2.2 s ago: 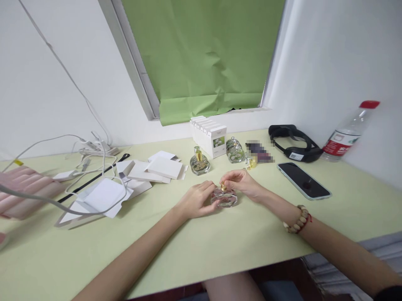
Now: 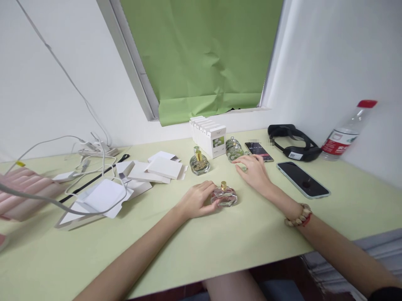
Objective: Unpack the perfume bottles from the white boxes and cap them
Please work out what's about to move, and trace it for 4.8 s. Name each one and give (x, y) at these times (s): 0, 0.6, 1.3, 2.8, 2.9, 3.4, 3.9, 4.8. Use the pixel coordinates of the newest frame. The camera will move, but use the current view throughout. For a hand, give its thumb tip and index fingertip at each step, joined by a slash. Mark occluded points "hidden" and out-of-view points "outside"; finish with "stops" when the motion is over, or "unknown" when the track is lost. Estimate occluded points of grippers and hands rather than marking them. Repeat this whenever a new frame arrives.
gold perfume cap: hidden hidden (240, 172) (223, 177) (222, 183) stops
right hand: (237, 166)/(233, 164) (253, 166)/(246, 162) (230, 173)/(228, 171) (227, 176)/(223, 169) (226, 181)/(222, 176) (228, 178)/(224, 182) stops

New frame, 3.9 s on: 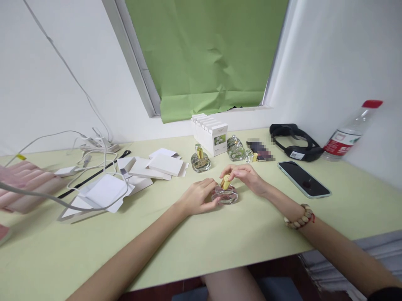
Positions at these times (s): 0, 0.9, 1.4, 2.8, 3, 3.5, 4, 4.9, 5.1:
pink glass perfume bottle: (225, 195) (226, 195) (225, 194) (200, 164) (199, 162) (198, 157) (199, 158) stops
gold perfume cap: (225, 182) (225, 183) (225, 183) (199, 154) (197, 154) (195, 151) (194, 146) (197, 152) (197, 151)
pale green glass perfume bottle: (237, 153) (237, 153) (237, 153) (237, 153) (237, 153) (237, 153) (237, 153) (231, 157) (231, 159)
left hand: (220, 199)/(217, 194) (221, 198)/(216, 195) (222, 198)/(218, 190) (208, 167)/(189, 149) (208, 162)/(191, 147) (205, 157)/(193, 146) (214, 168)/(212, 154) (205, 163)/(195, 148) (206, 164)/(193, 148)
right hand: (233, 172)/(229, 182) (231, 173)/(227, 181) (227, 175)/(228, 182) (231, 168)/(230, 171) (229, 168)/(228, 172) (226, 170)/(223, 170) (237, 164)/(238, 147) (237, 168)/(228, 160) (236, 168)/(228, 163)

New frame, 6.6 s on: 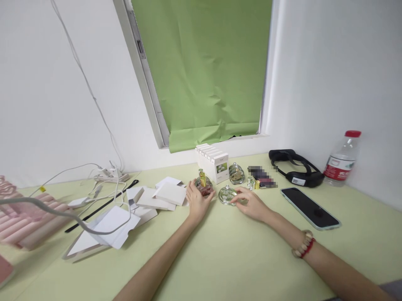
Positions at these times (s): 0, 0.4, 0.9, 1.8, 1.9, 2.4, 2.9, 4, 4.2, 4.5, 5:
pale green glass perfume bottle: (227, 196) (227, 196) (227, 196) (228, 202) (229, 202) (229, 201) (229, 201) (228, 201) (228, 201) (229, 202) (233, 207)
small silver spray nozzle: hidden hidden hidden hidden hidden hidden hidden (246, 189) (244, 190) (244, 190) (234, 194)
left hand: (213, 190)/(196, 179) (212, 190)/(202, 180) (211, 189)/(201, 180) (231, 205)/(225, 205) (231, 205)/(224, 207) (231, 204)/(224, 209) (232, 204)/(223, 209) (224, 202)/(222, 193) (223, 202)/(222, 193) (230, 207)/(225, 201) (235, 214)/(228, 210)
right hand: (236, 202)/(230, 204) (236, 202)/(230, 204) (237, 203)/(231, 205) (244, 195)/(241, 190) (243, 198)/(239, 191) (248, 191)/(243, 187) (250, 193)/(246, 189) (249, 191)/(245, 187) (244, 194)/(243, 191) (244, 193)/(242, 191) (236, 192)/(234, 190)

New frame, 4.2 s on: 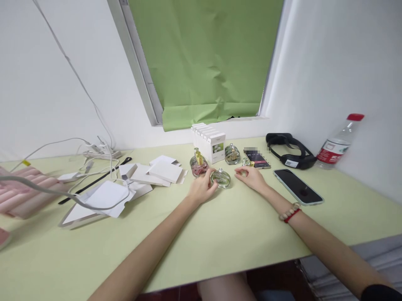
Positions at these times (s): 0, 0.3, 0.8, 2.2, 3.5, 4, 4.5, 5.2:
pale green glass perfume bottle: (221, 179) (222, 180) (226, 185) stops
small silver spray nozzle: (237, 171) (237, 170) (228, 173) stops
left hand: (215, 181)/(216, 172) (222, 185)/(218, 180) (226, 191)/(220, 188) (226, 191)/(219, 189) (225, 188)/(222, 182) (225, 188)/(222, 180) (226, 189)/(223, 182) (225, 188)/(221, 183)
right hand: (237, 174)/(236, 171) (237, 173)/(235, 171) (229, 171)/(227, 169) (225, 176)/(225, 173) (225, 175)/(224, 172) (227, 174)/(225, 171) (227, 175)/(224, 173) (229, 176)/(224, 164)

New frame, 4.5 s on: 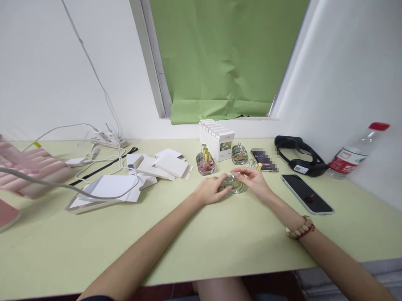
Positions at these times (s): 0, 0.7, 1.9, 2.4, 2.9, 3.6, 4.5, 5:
silver perfume cap: (253, 164) (253, 164) (253, 164) (253, 164) (255, 164) (253, 167) (238, 174) (238, 178)
left hand: (232, 188)/(228, 181) (232, 187)/(226, 182) (225, 185)/(230, 172) (227, 185)/(230, 174) (227, 185)/(228, 174) (227, 184)/(228, 176) (231, 189)/(231, 181) (232, 189)/(232, 180)
right hand: (235, 174)/(232, 172) (237, 175)/(232, 163) (238, 171)/(234, 164) (236, 175)/(232, 170) (253, 166)/(248, 159) (255, 171)/(250, 162) (241, 169)/(237, 166) (243, 169)/(236, 174)

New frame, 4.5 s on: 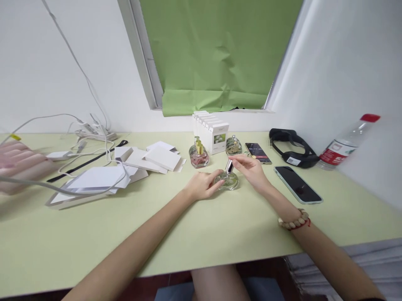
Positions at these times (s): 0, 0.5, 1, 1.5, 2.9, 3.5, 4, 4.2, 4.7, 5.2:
pale green glass perfume bottle: (228, 181) (229, 181) (230, 181) (229, 180) (201, 160) (195, 155) stops
silver perfume cap: (229, 166) (230, 171) (230, 171) (230, 172) (202, 149) (194, 141) stops
amber glass perfume bottle: (234, 148) (234, 148) (234, 148) (234, 148) (234, 148) (234, 148) (234, 148) (231, 150) (231, 160) (220, 179)
left hand: (223, 182)/(223, 175) (223, 182)/(224, 173) (224, 181)/(226, 171) (225, 186)/(223, 174) (209, 165)/(192, 152) (199, 162)/(185, 149) (219, 184)/(223, 183) (218, 183)/(221, 182) (212, 174)/(212, 165) (215, 171)/(218, 175)
right hand: (232, 162)/(228, 158) (234, 162)/(228, 167) (232, 163)/(228, 169) (232, 162)/(226, 171) (224, 171)/(219, 164) (238, 164)/(234, 158) (233, 160)/(235, 144) (234, 159)/(237, 144) (233, 161)/(232, 147) (221, 166)/(216, 167)

